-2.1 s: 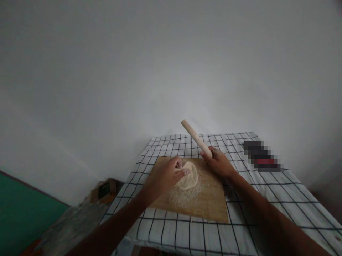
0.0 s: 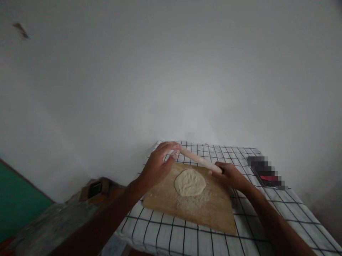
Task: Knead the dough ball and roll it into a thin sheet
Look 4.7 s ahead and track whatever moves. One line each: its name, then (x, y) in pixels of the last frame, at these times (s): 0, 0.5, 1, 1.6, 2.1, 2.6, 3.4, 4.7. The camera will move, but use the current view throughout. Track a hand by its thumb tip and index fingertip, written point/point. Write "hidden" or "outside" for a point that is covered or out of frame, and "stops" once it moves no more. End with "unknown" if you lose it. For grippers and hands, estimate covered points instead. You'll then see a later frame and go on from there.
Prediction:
wooden rolling pin: (200, 160) (195, 187) (197, 188) (196, 186) (199, 197) (195, 182) (195, 184) (192, 178)
left hand: (177, 152)/(182, 150) (187, 180)/(190, 170) (186, 181)/(186, 169) (185, 179)/(185, 168) (188, 192)/(188, 177) (184, 177)/(185, 168) (187, 186)/(187, 174) (187, 184)/(182, 171)
right hand: (210, 172)/(215, 174) (205, 189)/(219, 190) (210, 178)/(206, 175) (211, 171)/(211, 177) (218, 191)/(218, 197) (208, 164)/(206, 166) (207, 165)/(203, 164) (197, 157)/(196, 163)

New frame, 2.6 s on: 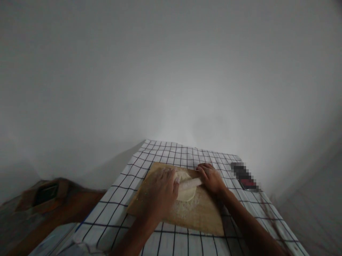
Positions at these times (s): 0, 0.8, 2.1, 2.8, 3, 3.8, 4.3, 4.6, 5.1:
wooden rolling pin: (187, 185) (186, 187) (183, 181) (187, 188) (184, 183) (186, 187) (186, 187) (191, 201) (187, 189)
left hand: (177, 180)/(178, 170) (179, 190)/(179, 176) (179, 187)/(174, 174) (182, 199)/(180, 179) (180, 186)/(176, 174) (181, 193)/(179, 177) (178, 191)/(176, 176) (180, 205)/(179, 183) (178, 188)/(176, 175)
right hand: (201, 168)/(197, 170) (199, 168)/(195, 167) (189, 160)/(186, 166) (200, 179)/(194, 174) (192, 164)/(188, 167) (197, 173)/(193, 170) (201, 179)/(197, 175) (209, 207)/(203, 194) (201, 175)/(197, 173)

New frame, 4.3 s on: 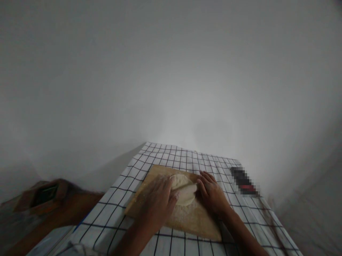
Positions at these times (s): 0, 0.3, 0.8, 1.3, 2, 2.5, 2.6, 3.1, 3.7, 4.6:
wooden rolling pin: (184, 191) (189, 204) (185, 192) (182, 208) (179, 188) (176, 199) (176, 197) (181, 189) (179, 194) (179, 193)
left hand: (177, 194)/(175, 179) (178, 208)/(178, 186) (176, 191)/(174, 178) (167, 211)/(165, 188) (168, 172)/(171, 166) (159, 196)/(165, 180) (162, 189)/(167, 176) (177, 171)/(181, 165) (172, 178)/(177, 171) (170, 178)/(177, 172)
right hand: (200, 182)/(195, 178) (206, 211)/(201, 197) (200, 179)/(196, 177) (197, 212)/(198, 203) (192, 191)/(189, 183) (194, 200)/(189, 190) (193, 200)/(189, 188) (196, 199)/(191, 189) (190, 208)/(188, 191) (195, 206)/(190, 188)

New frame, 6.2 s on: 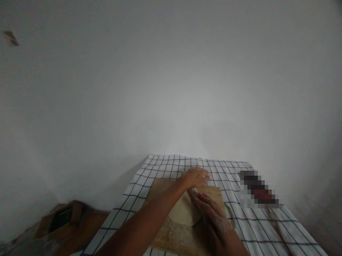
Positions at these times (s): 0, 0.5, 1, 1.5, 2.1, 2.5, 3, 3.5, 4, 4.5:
wooden rolling pin: (198, 200) (191, 205) (198, 199) (205, 195) (198, 201) (197, 195) (197, 191) (210, 188) (189, 198) (189, 196)
left hand: (210, 176)/(210, 177) (185, 186)/(191, 178) (193, 182)/(197, 177) (205, 176)/(206, 174) (192, 208)/(194, 184) (189, 187)/(189, 186) (188, 176)/(189, 179) (201, 166)/(195, 172) (175, 189)/(180, 185) (178, 193)/(181, 184)
right hand: (206, 221)/(197, 200) (202, 225)/(195, 202) (214, 208)/(208, 196) (225, 201)/(219, 193) (223, 203)/(217, 193) (213, 204)/(214, 195) (213, 199)/(214, 197) (229, 190)/(227, 199) (206, 183)/(204, 185) (201, 181)/(197, 183)

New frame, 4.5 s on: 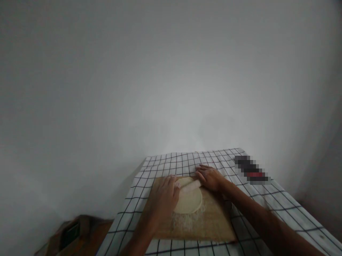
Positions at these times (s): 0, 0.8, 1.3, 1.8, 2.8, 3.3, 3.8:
wooden rolling pin: (188, 188) (186, 183) (188, 185) (191, 201) (191, 193) (193, 188) (192, 181)
left hand: (177, 187)/(179, 179) (177, 182)/(178, 176) (180, 185)/(181, 178) (182, 206)/(184, 187) (185, 198)/(185, 183) (184, 188)/(185, 177) (184, 165)/(186, 165)
right hand: (197, 173)/(195, 175) (191, 164)/(191, 169) (199, 173)/(197, 175) (212, 216)/(201, 201) (205, 184)/(202, 183) (201, 173)/(200, 176) (202, 173)/(199, 175)

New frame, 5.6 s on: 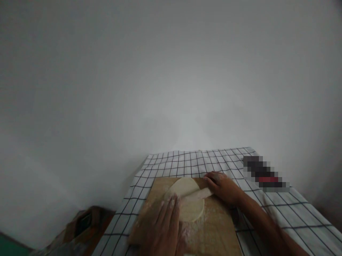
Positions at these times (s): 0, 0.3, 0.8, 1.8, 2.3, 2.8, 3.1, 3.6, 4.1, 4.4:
wooden rolling pin: (194, 197) (196, 200) (195, 188) (201, 205) (202, 202) (208, 208) (203, 201) (199, 189) (203, 200) (199, 189)
left hand: (184, 230)/(183, 203) (183, 237)/(184, 209) (180, 179)/(183, 176) unknown
right hand: (207, 179)/(204, 182) (207, 179)/(204, 182) (207, 178)/(205, 182) (211, 178)/(205, 178) (214, 181)/(206, 178) (213, 178)/(207, 177) (211, 172)/(210, 176) (213, 171)/(212, 176) (211, 174)/(211, 180) (212, 173)/(211, 179)

